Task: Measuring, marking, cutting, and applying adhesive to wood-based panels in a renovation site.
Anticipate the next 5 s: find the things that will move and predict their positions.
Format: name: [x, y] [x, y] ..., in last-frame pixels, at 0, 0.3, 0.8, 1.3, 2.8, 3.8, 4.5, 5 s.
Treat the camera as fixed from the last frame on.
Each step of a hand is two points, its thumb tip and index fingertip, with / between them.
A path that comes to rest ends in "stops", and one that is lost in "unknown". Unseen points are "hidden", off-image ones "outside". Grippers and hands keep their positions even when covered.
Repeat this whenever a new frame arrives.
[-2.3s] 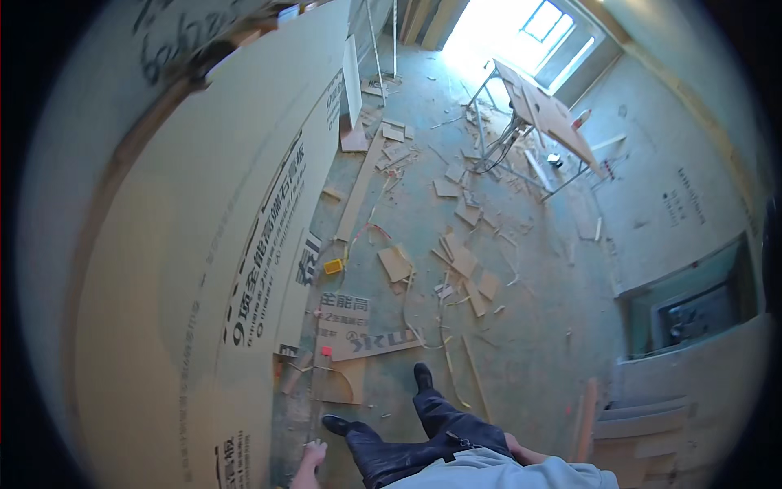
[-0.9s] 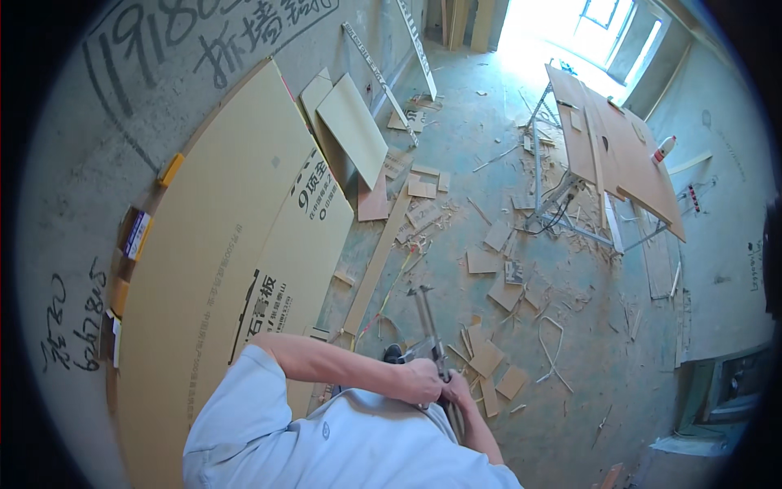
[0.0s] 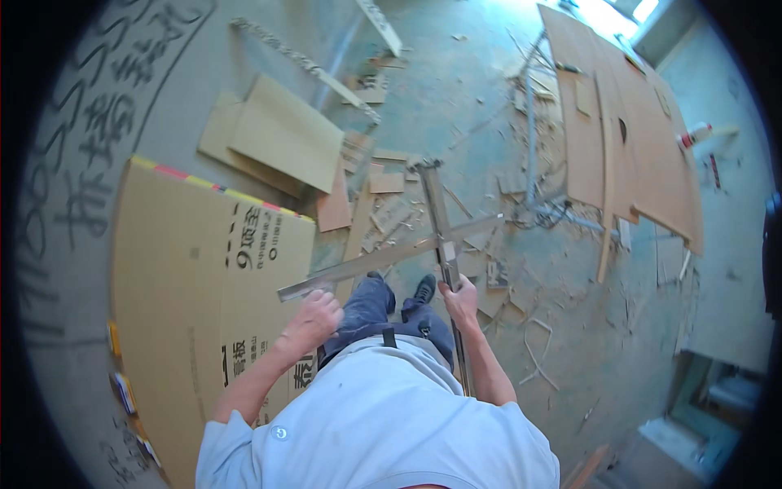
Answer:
metal T-shaped board cutter with red cap: [444, 240] [460, 217] [460, 182] [502, 138] [493, 197] [481, 220] [471, 234] [465, 267]
tan gypsum board panel with black print: [287, 134] [287, 134] [287, 134] [287, 134] [287, 134] [304, 138] [369, 97] [472, 19]
left hand: [336, 332]/[332, 321] [326, 271]/[327, 267] [331, 230]/[331, 223] [573, 191]/[581, 156] [304, 164]/[301, 162] [313, 176]/[311, 178] [336, 100]/[329, 104] outside
right hand: [442, 281]/[452, 278] [449, 258]/[459, 255] [454, 227]/[463, 226] [521, 169]/[523, 165] [490, 191]/[492, 191] [477, 217]/[481, 219] [457, 243]/[463, 246] [463, 262]/[462, 267]

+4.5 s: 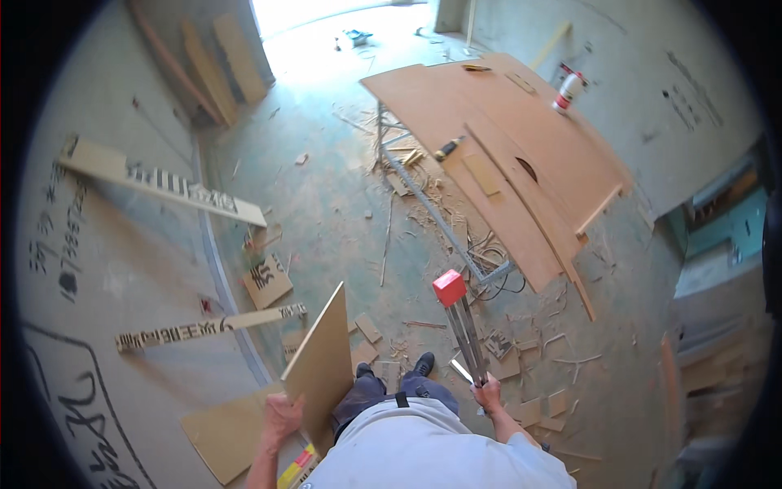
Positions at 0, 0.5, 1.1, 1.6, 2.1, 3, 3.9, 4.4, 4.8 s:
metal T-shaped board cutter with red cap: [477, 369] [491, 391] [487, 398] [475, 405] [556, 424] [672, 282] [655, 266] [645, 248] [649, 239]
tan gypsum board panel with black print: [320, 364] [354, 200] [575, 68] [580, 103] [575, 160] [582, 176] [598, 185] [588, 186] [569, 152]
left hand: [304, 399]/[299, 401] [262, 178]/[255, 192] [621, 37]/[593, 26] [626, 116]/[607, 93] [608, 227]/[604, 201] [600, 221]/[593, 192] [617, 214]/[608, 187] [599, 192]/[596, 168] [601, 198]/[595, 175]
right hand: [473, 385]/[479, 382] [487, 389]/[490, 393] [486, 390]/[488, 393] [481, 413]/[480, 414] [576, 420]/[578, 423] [688, 267]/[692, 276] [671, 244]/[675, 251] [664, 222]/[667, 228] [663, 228]/[666, 232]

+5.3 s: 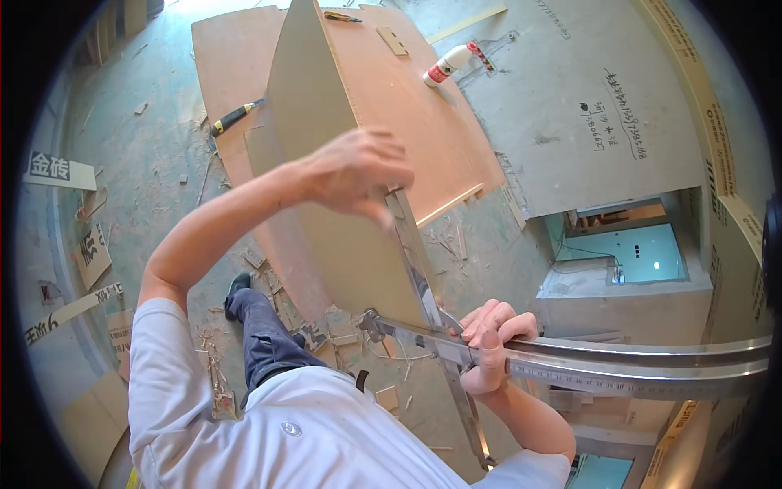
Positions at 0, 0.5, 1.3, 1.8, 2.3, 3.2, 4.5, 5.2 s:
metal T-shaped board cutter with red cap: [450, 350] [451, 324] [433, 278] [399, 217] [363, 104] [388, 114] outside outside
tan gypsum board panel with black print: [342, 196] [367, 200] [320, 144] [329, 144] [307, 98] [336, 172] [298, 112] [276, 88]
left hand: [393, 229]/[385, 187] [361, 35]/[340, 56] outside outside [296, 34]/[288, 30] [384, 304]/[390, 299] [388, 253]/[415, 231] [335, 241]/[353, 227]
right hand: [487, 334]/[500, 333] [489, 335]/[503, 327] [472, 301]/[489, 289] [453, 259]/[478, 249] [403, 74]/[430, 91] [495, 308]/[473, 327] outside/[356, 21] outside

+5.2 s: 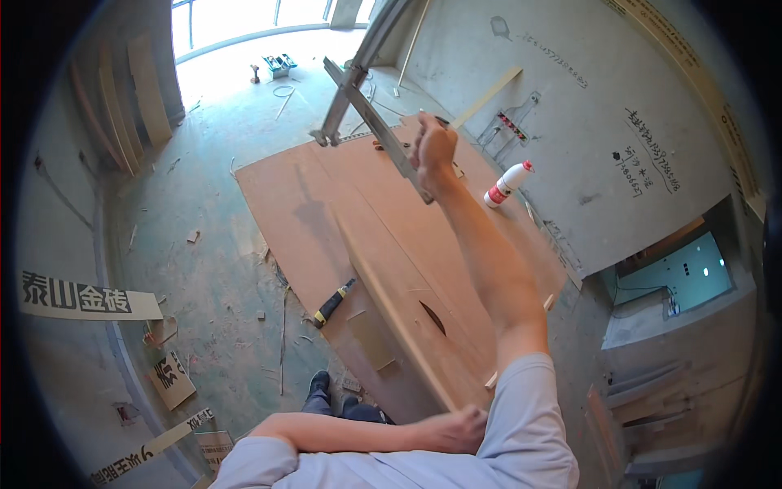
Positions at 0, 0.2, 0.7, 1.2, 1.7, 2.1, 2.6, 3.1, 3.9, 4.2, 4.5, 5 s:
metal T-shaped board cutter with red cap: [352, 83] [392, 134] [458, 210] [484, 230] stops
tan gypsum board panel with black print: [397, 324] [389, 329] [426, 327] [460, 323] [445, 320] [421, 331] [401, 325] [399, 328] [421, 318] [428, 314] [433, 303] [430, 291]
left hand: [473, 435]/[484, 424] [450, 430]/[446, 427] [439, 419]/[441, 421] [440, 421]/[439, 422] [407, 407]/[415, 396] [373, 399]/[391, 387] [366, 406]/[382, 392] [370, 403]/[385, 389] [389, 387]/[386, 385] [389, 396]/[385, 396] [392, 393]/[389, 393] [401, 387]/[396, 388]
right hand: [421, 110]/[428, 132] [450, 162]/[458, 179] [505, 247]/[504, 268] [504, 298]/[500, 315] [517, 302]/[512, 311] [423, 329]/[422, 332] [383, 336]/[396, 326] [384, 338]/[397, 326] [377, 345]/[391, 332] [428, 333]/[441, 324] [430, 326]/[443, 326] [449, 297]/[459, 300]

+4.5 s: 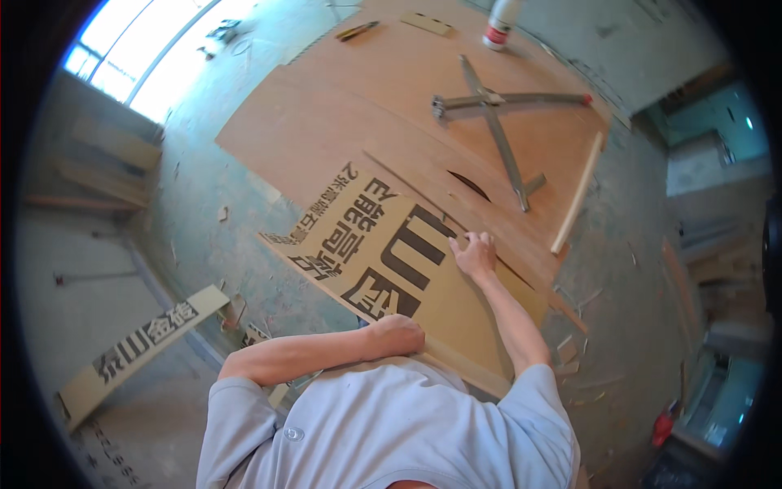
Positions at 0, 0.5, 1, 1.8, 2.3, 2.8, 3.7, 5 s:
tan gypsum board panel with black print: [415, 259] [411, 241] [423, 239] [367, 167] [347, 141] stops
narrow tan gypsum board strip with black print: hidden [370, 318] [307, 353] [226, 304] [138, 253] [147, 197] [310, 253] [323, 263]
black and yellow utility knife: [351, 314] [351, 314] [351, 314] [351, 314] [351, 314] [351, 314] [401, 356] [415, 292]
left hand: [407, 347]/[405, 346] [411, 345]/[407, 345] [293, 385]/[293, 381] [247, 342]/[243, 337] [185, 295]/[181, 289] [148, 210]/[148, 206] [289, 262]/[305, 257] [307, 294]/[321, 271]
right hand: [452, 243]/[469, 236] [460, 213]/[477, 210] [480, 202]/[489, 206] [417, 164]/[410, 167] [400, 189]/[401, 200] [385, 311]/[382, 312] [397, 345]/[408, 349] [451, 312]/[456, 310]

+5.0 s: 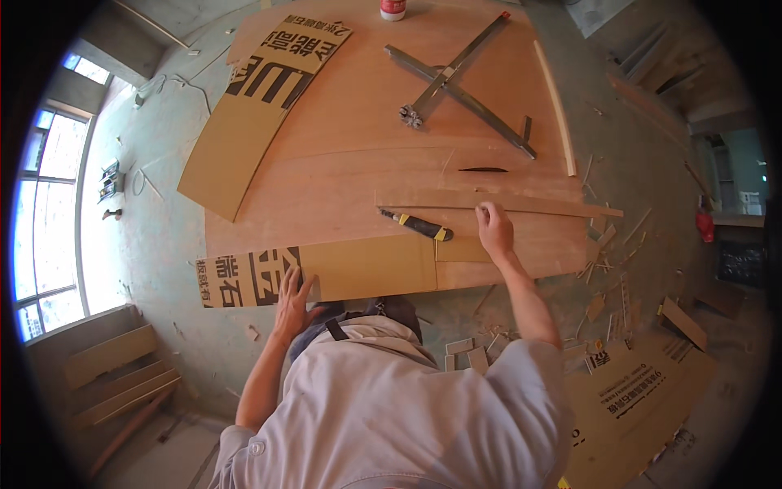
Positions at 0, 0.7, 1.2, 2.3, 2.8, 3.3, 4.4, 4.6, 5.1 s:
yellow tape measure: hidden hidden hidden [326, 282] [325, 275] [407, 242] [319, 291] [288, 296] [271, 282]
left hand: [319, 313]/[315, 276] [304, 325]/[303, 325] [272, 325]/[273, 324] [311, 277]/[324, 281] [223, 286]/[224, 280] [198, 267]/[199, 264] [264, 265]/[273, 265] [280, 264]/[294, 264] [276, 278]/[270, 280]
right hand: [474, 216]/[477, 211] [394, 323]/[391, 317] [367, 315]/[361, 309] [320, 291]/[322, 270] [333, 291]/[326, 266] [420, 255]/[413, 231] [311, 289]/[314, 273] [287, 288]/[294, 278] [340, 247]/[338, 261]

